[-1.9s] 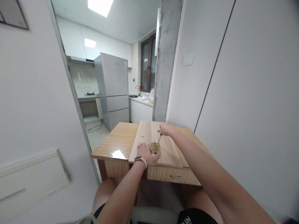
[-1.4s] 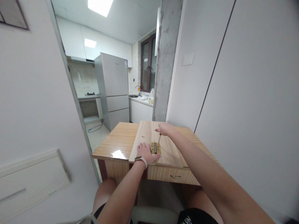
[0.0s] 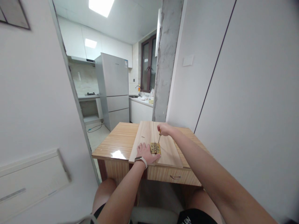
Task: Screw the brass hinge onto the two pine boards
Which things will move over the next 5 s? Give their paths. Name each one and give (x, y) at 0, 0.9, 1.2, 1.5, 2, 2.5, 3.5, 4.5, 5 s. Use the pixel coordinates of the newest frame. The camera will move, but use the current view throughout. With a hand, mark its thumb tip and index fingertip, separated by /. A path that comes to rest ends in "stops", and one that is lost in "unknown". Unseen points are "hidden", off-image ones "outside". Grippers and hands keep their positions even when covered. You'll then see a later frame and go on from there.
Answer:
screwdriver with yellow and black handle: (160, 136) (160, 136) (161, 136) (160, 136) (161, 136) (161, 137) (161, 136) (159, 129) (158, 138)
right hand: (160, 135)/(159, 132) (157, 134)/(160, 130) (158, 130)/(162, 130) (161, 135)/(160, 133) (159, 131)/(163, 131) (159, 135)/(161, 132) (158, 130)/(162, 131) (161, 132)/(163, 131) (157, 140)/(161, 143)

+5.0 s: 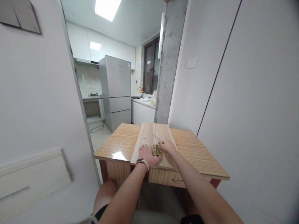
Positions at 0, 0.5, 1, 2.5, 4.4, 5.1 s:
screwdriver with yellow and black handle: (160, 141) (157, 139) (149, 137) (158, 136) hidden (155, 138)
right hand: (159, 142)/(163, 145) (160, 143)/(160, 142) (149, 141)/(152, 141) (160, 126)/(158, 131) unknown

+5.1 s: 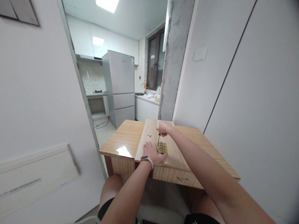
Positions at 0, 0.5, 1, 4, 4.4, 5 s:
right hand: (157, 131)/(160, 133) (159, 131)/(159, 130) (154, 123)/(158, 124) (155, 136)/(159, 132) (157, 136)/(159, 132) (158, 134)/(161, 135)

